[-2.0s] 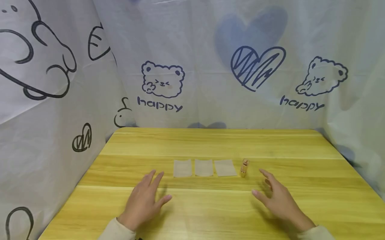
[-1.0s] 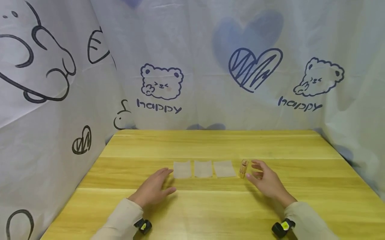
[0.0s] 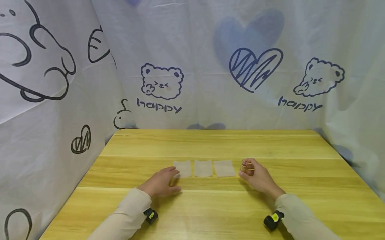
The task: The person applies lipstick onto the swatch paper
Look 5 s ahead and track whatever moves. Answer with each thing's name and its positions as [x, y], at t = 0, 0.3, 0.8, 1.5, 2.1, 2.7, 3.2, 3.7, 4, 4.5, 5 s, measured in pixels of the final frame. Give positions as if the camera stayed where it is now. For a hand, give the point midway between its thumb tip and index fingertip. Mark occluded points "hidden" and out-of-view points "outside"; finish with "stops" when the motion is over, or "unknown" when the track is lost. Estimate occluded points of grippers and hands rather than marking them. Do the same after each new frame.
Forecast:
red lipstick in metallic tube: [243, 170] [243, 170] [243, 170] [242, 167] [236, 168] [225, 172] [220, 178] [218, 181] stops
clear lipstick cap: [244, 163] [244, 163] [244, 163] [243, 160] [234, 162] [219, 169] [211, 177] [208, 181] [207, 181] [206, 181] [202, 181]
left hand: [180, 177] [179, 181] [179, 182] [179, 182] [187, 175] [199, 174] [205, 176] [208, 178] [207, 180] [205, 181] [202, 181]
right hand: [237, 165] [237, 166] [238, 166] [236, 164] [229, 165] [219, 172] [214, 176] [210, 176] [210, 178] [211, 180] [214, 179]

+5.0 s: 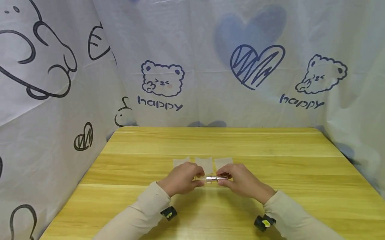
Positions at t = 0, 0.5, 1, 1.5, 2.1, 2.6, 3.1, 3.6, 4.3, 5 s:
red lipstick in metallic tube: [218, 178] [221, 176] [224, 175] [226, 173] [227, 172] [227, 172] [227, 172] [227, 171] [223, 168] [217, 173]
clear lipstick cap: [203, 179] [201, 178] [200, 178] [199, 177] [197, 179] [195, 183] [195, 186] [195, 187] [195, 189] hidden
left hand: [203, 178] [199, 176] [198, 176] [196, 177] [196, 180] [195, 183] [193, 184] [193, 183] [199, 171] [211, 164]
right hand: [214, 176] [218, 175] [221, 174] [223, 172] [224, 171] [224, 171] [223, 171] [223, 171] [221, 168] [212, 170]

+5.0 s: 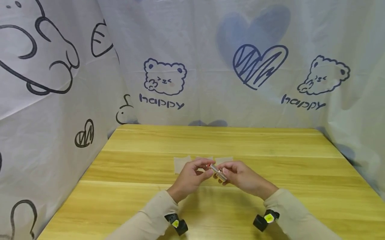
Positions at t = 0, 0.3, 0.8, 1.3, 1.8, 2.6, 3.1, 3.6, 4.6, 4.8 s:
red lipstick in metallic tube: [218, 173] [217, 173] [214, 165] [215, 165] [213, 162] [215, 162] [215, 162] [214, 161] [209, 154] [209, 154]
left hand: [213, 164] [213, 162] [208, 160] [208, 158] [208, 157] [211, 156] [210, 155] [208, 154] [185, 153] [182, 155]
right hand: [213, 169] [212, 169] [213, 164] [213, 165] [213, 161] [216, 159] [215, 159] [214, 159] [211, 152] [210, 152]

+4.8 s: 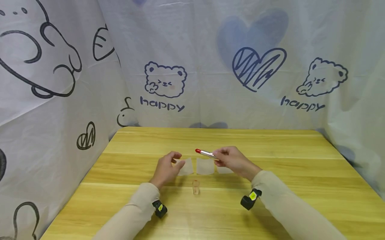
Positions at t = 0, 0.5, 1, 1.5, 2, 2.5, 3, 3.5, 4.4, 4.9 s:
red lipstick in metallic tube: [209, 155] [206, 157] [205, 160] [202, 160] [198, 160] [195, 160] [191, 161] [191, 162] [189, 163] [189, 166]
left hand: [183, 157] [180, 164] [180, 167] [179, 169] stops
right hand: [211, 153] [208, 156] [207, 158] [203, 157] [199, 157] [197, 156] [193, 158] [192, 158] [191, 160] [191, 162]

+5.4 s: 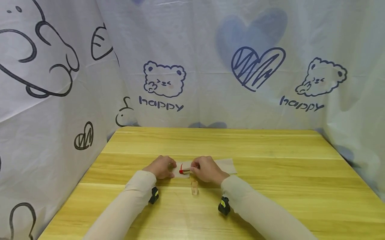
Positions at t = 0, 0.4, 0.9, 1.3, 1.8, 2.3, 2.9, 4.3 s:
red lipstick in metallic tube: [188, 171] [187, 173] [187, 173] [189, 171] [194, 167] [201, 163] [209, 160] [211, 160]
left hand: [175, 169] [175, 168] [175, 169] [175, 168] [175, 169] [175, 166] [183, 162] [199, 166]
right hand: [190, 166] [189, 169] [190, 169] [190, 166] [195, 163] [201, 159] [209, 157] [212, 157]

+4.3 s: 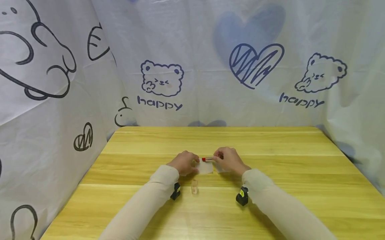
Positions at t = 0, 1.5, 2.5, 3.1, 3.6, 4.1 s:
red lipstick in metallic tube: [211, 159] [210, 160] [210, 166] stops
right hand: [211, 155] [209, 157] [210, 161] stops

